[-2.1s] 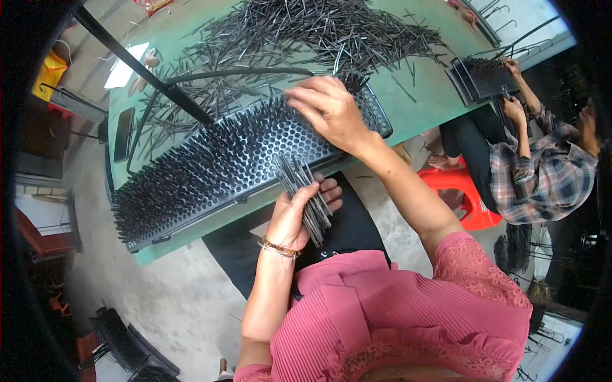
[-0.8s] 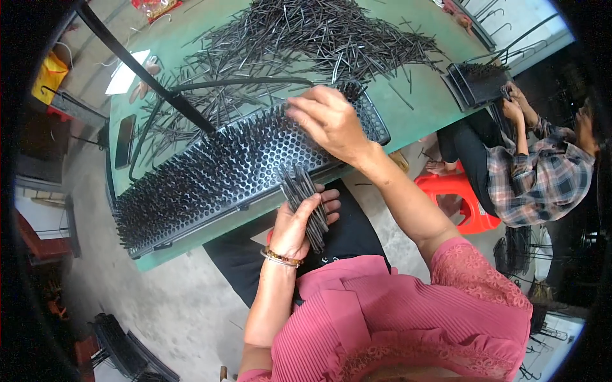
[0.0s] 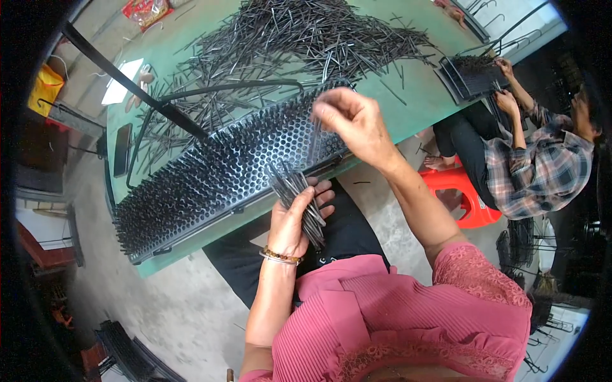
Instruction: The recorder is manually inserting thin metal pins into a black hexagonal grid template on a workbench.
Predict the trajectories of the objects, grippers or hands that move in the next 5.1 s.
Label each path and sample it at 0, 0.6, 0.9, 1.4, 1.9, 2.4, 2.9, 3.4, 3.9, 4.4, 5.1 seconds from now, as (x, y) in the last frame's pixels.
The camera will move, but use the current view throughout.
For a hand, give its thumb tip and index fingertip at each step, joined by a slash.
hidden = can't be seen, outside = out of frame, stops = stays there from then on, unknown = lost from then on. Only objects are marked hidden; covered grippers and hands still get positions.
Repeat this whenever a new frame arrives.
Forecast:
right hand: (319, 109)/(315, 107) (303, 99)/(304, 89) (301, 102)/(303, 90) (299, 107)/(299, 98) (303, 106)/(301, 95) (305, 154)/(307, 149) (315, 153)/(312, 152) (335, 83)/(331, 78) (311, 145)/(302, 142) (330, 79)/(323, 73) (323, 88)/(317, 82)

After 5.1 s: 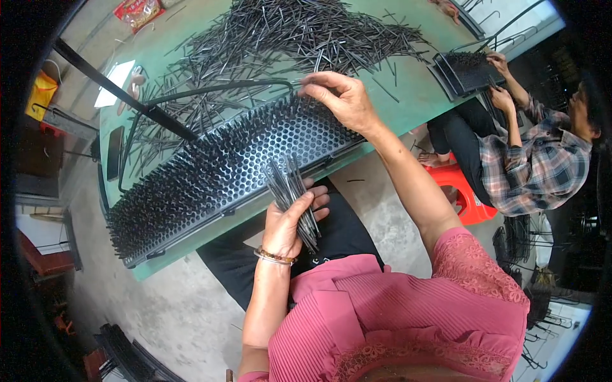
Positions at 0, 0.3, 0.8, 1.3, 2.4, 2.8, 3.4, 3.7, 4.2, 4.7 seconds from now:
bundle of thin dark metal pins: (295, 201) (295, 200) (295, 202) (298, 197) (302, 203) (301, 204) (302, 204) (304, 201) (304, 200) (312, 201)
left hand: (310, 193)/(310, 182) (307, 192)/(309, 181) (309, 195)/(311, 183) (312, 190)/(316, 178) (316, 194)/(319, 182) (314, 193)/(319, 183) (316, 195)/(319, 184) (319, 193)/(322, 179) (318, 191)/(321, 179) (329, 198)/(335, 186)
right hand: (310, 88)/(304, 82) (300, 109)/(294, 92) (305, 104)/(301, 92) (297, 167)/(296, 166) (325, 86)/(321, 79) (322, 95)/(317, 91) (322, 101)/(320, 94) (324, 96)/(322, 89) (324, 94)/(324, 87) (302, 166)/(299, 165)

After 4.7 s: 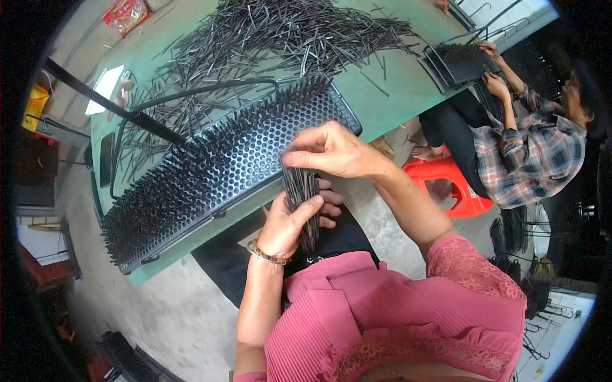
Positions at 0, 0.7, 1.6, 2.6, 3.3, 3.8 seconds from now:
bundle of thin dark metal pins: (303, 199) (302, 194) (311, 195) (296, 199) (288, 209) (286, 211)
left hand: (321, 195)/(326, 183) (314, 182)/(320, 175) (328, 187)/(334, 175) (303, 182)/(309, 182) (294, 190)/(303, 185) (295, 194)/(301, 185)
right hand: (291, 163)/(289, 163) (333, 69)/(327, 65) (302, 150)/(293, 144) (307, 134)/(302, 139) (264, 101)/(257, 96) (262, 118)/(253, 105)

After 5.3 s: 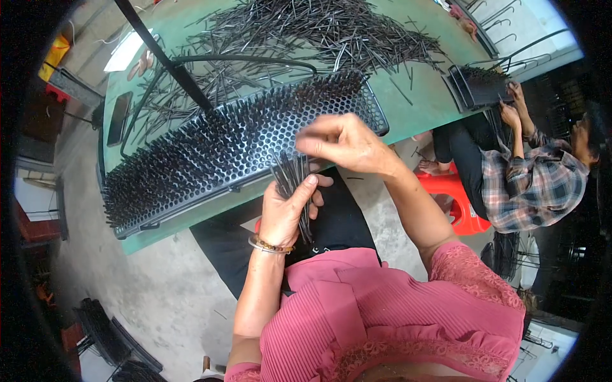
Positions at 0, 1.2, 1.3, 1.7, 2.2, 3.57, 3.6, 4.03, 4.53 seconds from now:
left hand: (312, 176)/(317, 171) (310, 172)/(321, 170) (308, 174)/(319, 169) (308, 173)/(317, 168) (311, 173)/(321, 169) (299, 178)/(308, 171) stops
right hand: (305, 146)/(303, 144) (314, 90)/(316, 83) (309, 93)/(312, 87) (313, 95)/(316, 89) (312, 94)/(316, 89) (295, 103)/(293, 105) (294, 98)/(292, 97) (288, 93)/(288, 86) (289, 98)/(287, 88)

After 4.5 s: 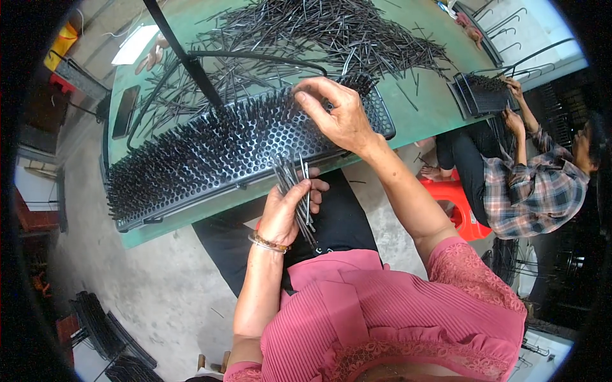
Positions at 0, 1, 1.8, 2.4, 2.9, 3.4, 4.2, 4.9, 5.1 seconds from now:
bundle of thin dark metal pins: (296, 196) hidden (296, 197) (297, 196) (299, 193) (298, 191) (314, 245) (298, 197) (294, 188)
right hand: (300, 98)/(299, 88) (284, 112)/(279, 94) (286, 112)/(285, 102) (293, 98)/(285, 84) (309, 91)/(300, 78) (289, 122)/(289, 113) (287, 112)/(288, 106) (283, 97)/(286, 91) (293, 101)/(295, 94)

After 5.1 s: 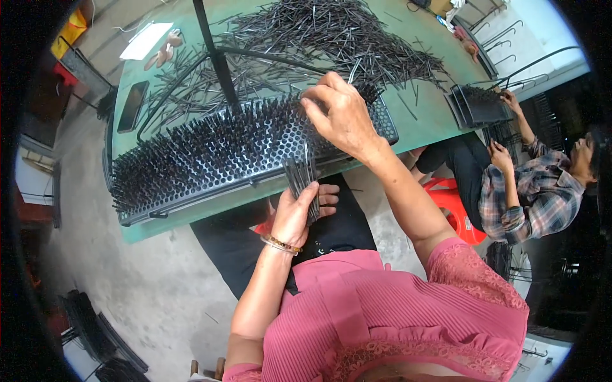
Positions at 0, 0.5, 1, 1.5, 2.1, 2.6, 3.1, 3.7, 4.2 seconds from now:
bundle of thin dark metal pins: (303, 186) (301, 188) (296, 190) (295, 193) (297, 194) (297, 194) (294, 193) (291, 191) (298, 191)
right hand: (309, 103)/(310, 96) (307, 105)/(308, 99) (304, 125)/(305, 113) (309, 120)/(304, 112) (299, 109)/(295, 101) (306, 108)/(303, 101) (298, 122)/(297, 110) (304, 158)/(303, 151) (304, 163)/(302, 161)

